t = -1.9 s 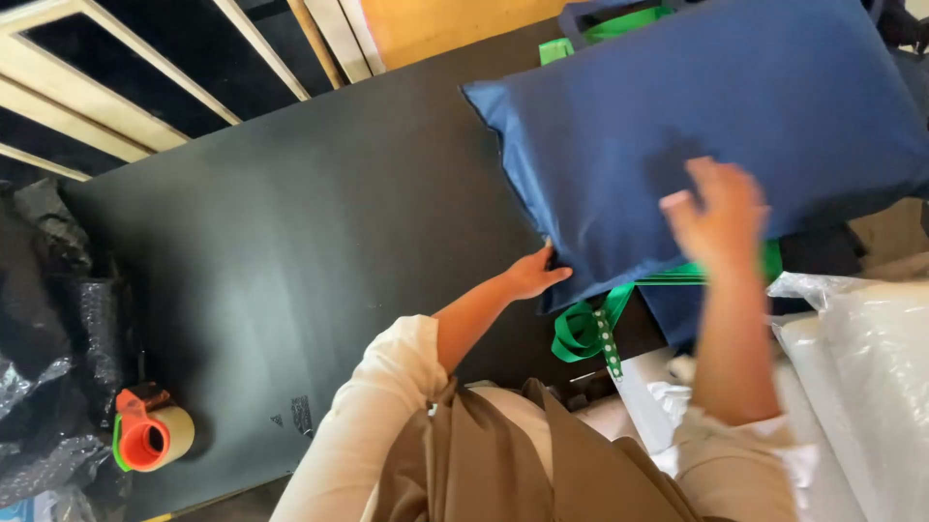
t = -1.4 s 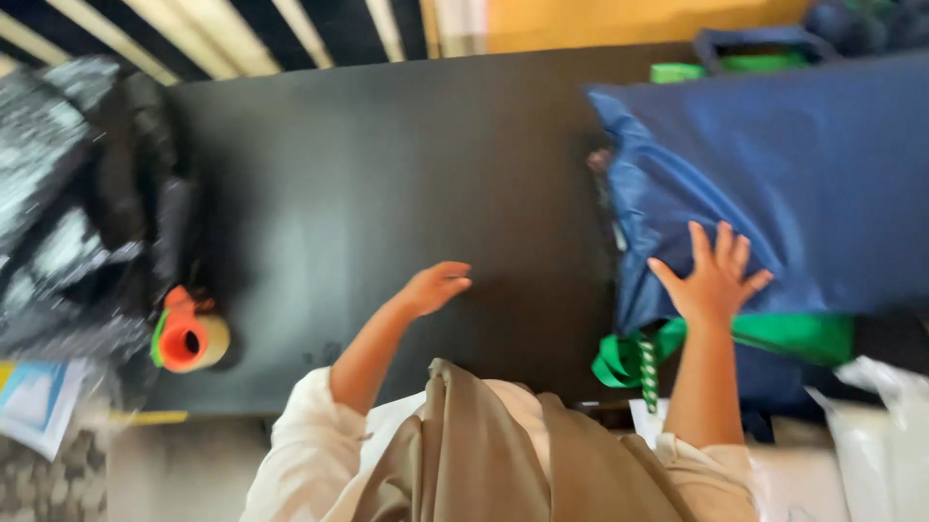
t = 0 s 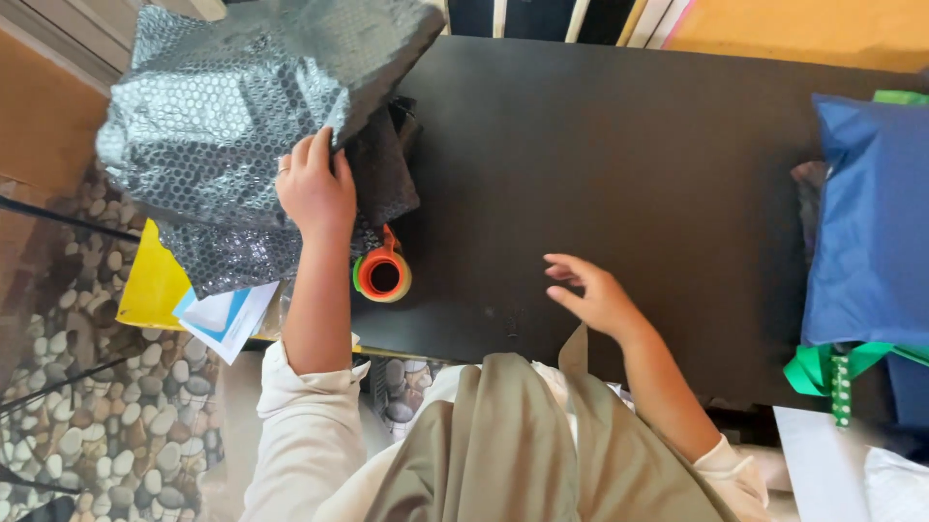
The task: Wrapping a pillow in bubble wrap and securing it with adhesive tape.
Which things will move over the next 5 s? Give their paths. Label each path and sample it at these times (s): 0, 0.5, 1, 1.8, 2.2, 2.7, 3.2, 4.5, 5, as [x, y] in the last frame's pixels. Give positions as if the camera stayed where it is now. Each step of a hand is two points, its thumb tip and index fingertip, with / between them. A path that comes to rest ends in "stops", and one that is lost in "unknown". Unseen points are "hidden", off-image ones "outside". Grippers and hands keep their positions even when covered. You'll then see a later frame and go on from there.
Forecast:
black bubble wrap sheet: [261, 116] [273, 107] [251, 86] [554, 190] [552, 186] [613, 189] [645, 190] [653, 165] [641, 163]
left hand: [341, 152]/[328, 129] [378, 203]/[363, 179] [367, 241]/[339, 189] [351, 155]/[321, 113] [479, 267]/[444, 235] [475, 249]/[453, 251] [486, 261]/[479, 256] [550, 259]/[540, 219] [575, 274]/[580, 217]
right hand: [551, 291]/[548, 256] [405, 194]/[415, 189] [343, 91]/[348, 86] [628, 223]/[636, 208] [549, 331]/[534, 253] [746, 205]/[719, 198] [716, 245]/[750, 276] [756, 264]/[747, 259] [733, 256]/[732, 283]

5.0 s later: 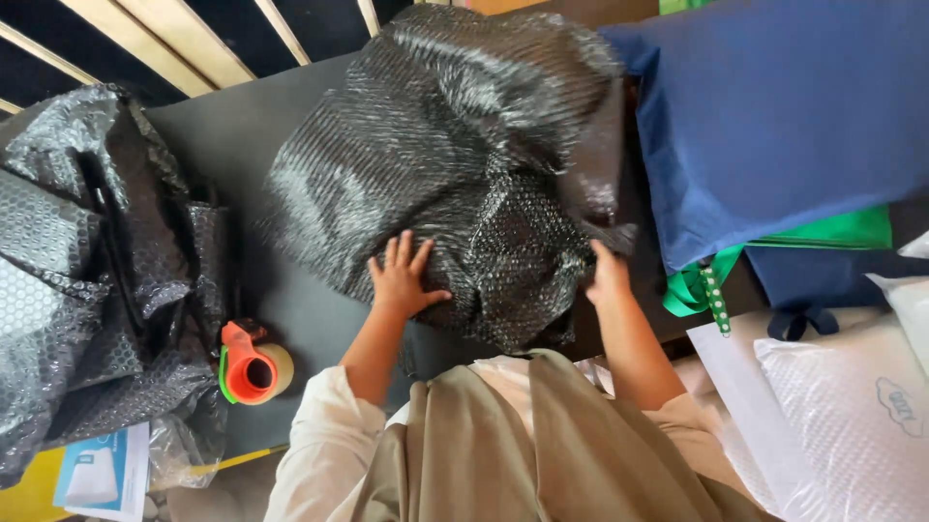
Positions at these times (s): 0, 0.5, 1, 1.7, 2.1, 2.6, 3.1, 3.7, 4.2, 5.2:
pillow in navy blue tote bag: [784, 116] [784, 116] [784, 116] [783, 109] [795, 93] [625, 176] [610, 186] [447, 182] [404, 230] [493, 230]
black bubble wrap sheet: [457, 174] [455, 192] [449, 193] [471, 185] [368, 202] [368, 202] [368, 202] [368, 202] [590, 143] hidden
left hand: [446, 301]/[429, 241] [400, 299]/[354, 273] [470, 305]/[449, 249] [520, 269]/[494, 231] [514, 268]/[500, 237] [415, 239]/[425, 220] [515, 251]/[458, 222] [263, 281]/[238, 252] [264, 265]/[238, 270] [373, 300]/[362, 296]
right hand: [581, 226]/[598, 243] [640, 266]/[703, 232] [596, 218]/[616, 185] [705, 152]/[725, 156] [834, 37]/[867, 78] [506, 207]/[524, 213] [785, 158]/[792, 185] [693, 224]/[703, 206] [607, 213]/[601, 221] unknown

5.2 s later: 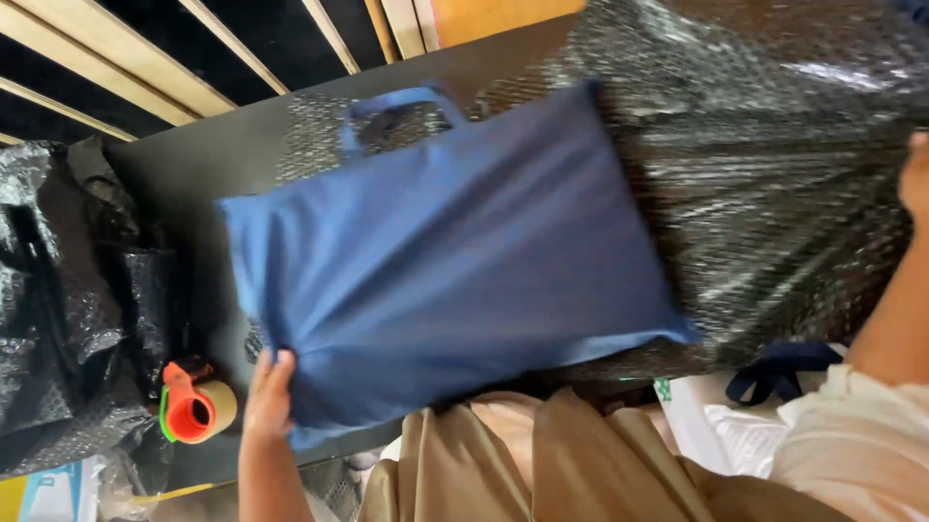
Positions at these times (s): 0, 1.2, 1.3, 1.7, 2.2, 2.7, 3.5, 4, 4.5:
pillow in navy blue tote bag: [450, 261] [511, 247] [503, 238] [503, 250] [520, 242] [425, 236] [438, 260] stops
black bubble wrap sheet: hidden [331, 278] [297, 275] [256, 290] [256, 290] [256, 290] [256, 290] [705, 157] [693, 154]
left hand: [284, 354]/[283, 344] [283, 323]/[275, 316] [248, 346]/[237, 342] [249, 356]/[221, 352] [390, 334]/[367, 313] [243, 367]/[219, 339] [287, 324]/[272, 315] [258, 326]/[264, 320] [264, 329]/[263, 326]

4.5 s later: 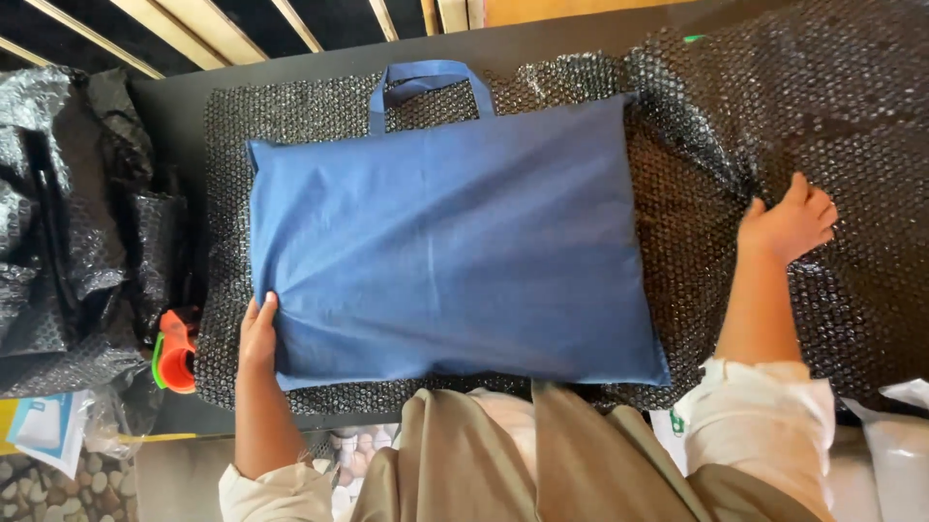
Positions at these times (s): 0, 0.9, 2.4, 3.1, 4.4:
pillow in navy blue tote bag: [453, 249] [499, 255] [494, 256] [504, 260] [504, 260]
black bubble wrap sheet: [740, 188] [741, 216] [242, 267] [274, 212] [373, 248]
left hand: [269, 295]/[268, 292] [328, 303]/[319, 291] [193, 403]/[190, 392] [270, 441]/[270, 429] [389, 362]/[374, 302]
right hand: [753, 202]/[787, 179] [633, 260]/[662, 257] [311, 368]/[312, 360] [185, 239]/[213, 184] [338, 244]/[337, 200]

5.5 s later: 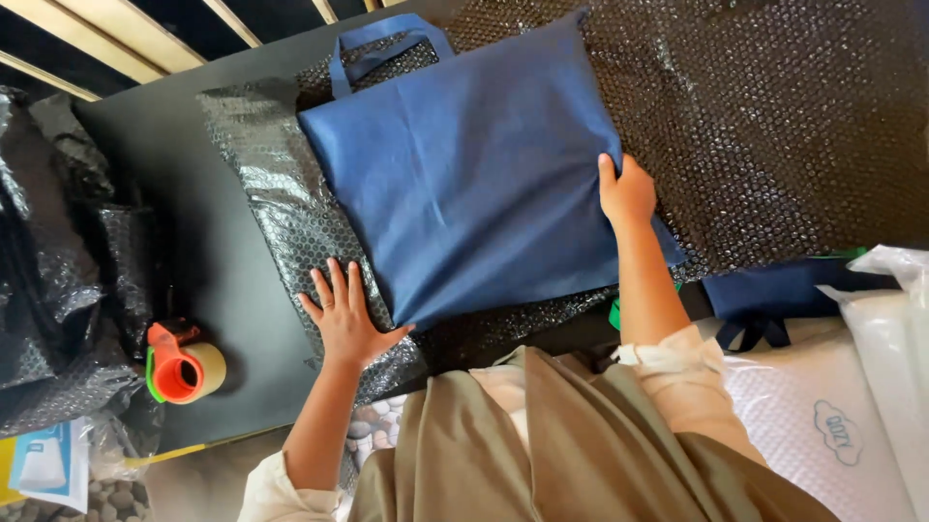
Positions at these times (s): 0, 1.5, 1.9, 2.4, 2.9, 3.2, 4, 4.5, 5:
pillow in navy blue tote bag: [479, 181] [484, 186] [484, 186] [484, 186] [484, 186] [484, 186] [484, 186] [459, 210] [468, 219]
black bubble wrap sheet: [711, 138] [755, 157] [749, 170] [736, 173] [486, 221] [465, 208] [451, 219] [440, 221] [452, 230]
left hand: [410, 332]/[352, 264] [439, 324]/[395, 262] [415, 297]/[378, 255] [396, 296]/[373, 259] [352, 270]/[354, 256] [377, 268]/[359, 262] [369, 264]/[357, 268] [365, 257]/[351, 267] [378, 269]/[359, 283]
right hand: [606, 156]/[615, 168] [695, 222]/[719, 206] [836, 235]/[874, 239] [817, 187]/[849, 184] [437, 381]/[430, 391] [422, 374]/[406, 284] [449, 393]/[434, 355] [632, 260]/[640, 263] [617, 311]/[620, 311]

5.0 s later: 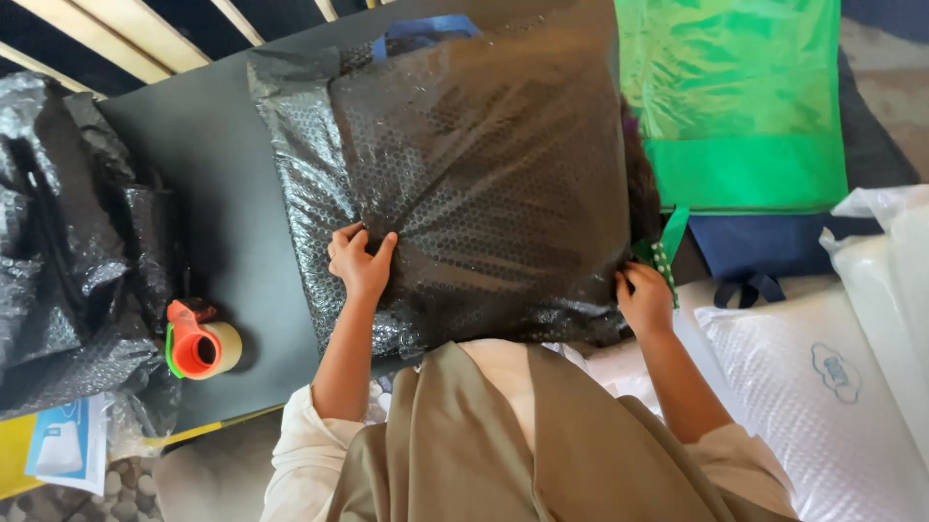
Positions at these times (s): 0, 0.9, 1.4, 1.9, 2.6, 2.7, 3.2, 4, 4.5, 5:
black bubble wrap sheet: [457, 196] [451, 180] [452, 181] [437, 176] [436, 177] [437, 180] [437, 186] [436, 220] [441, 193] [438, 188]
left hand: [388, 235]/[371, 249] [373, 229]/[355, 241] [350, 235]/[319, 172] [359, 207]/[341, 183] [343, 182]/[345, 170] [348, 187]/[340, 177] [358, 198]/[356, 176] [351, 213]/[349, 177] [360, 209]/[352, 171] [358, 210]/[349, 171]
right hand: [617, 270]/[620, 270] [503, 152]/[512, 119] [354, 154]/[358, 150] [331, 138]/[335, 133] [347, 163]/[345, 156] [352, 163]/[346, 152] [368, 312]/[377, 285] [380, 324]/[382, 317] [366, 307]/[382, 307] [359, 310]/[371, 311]

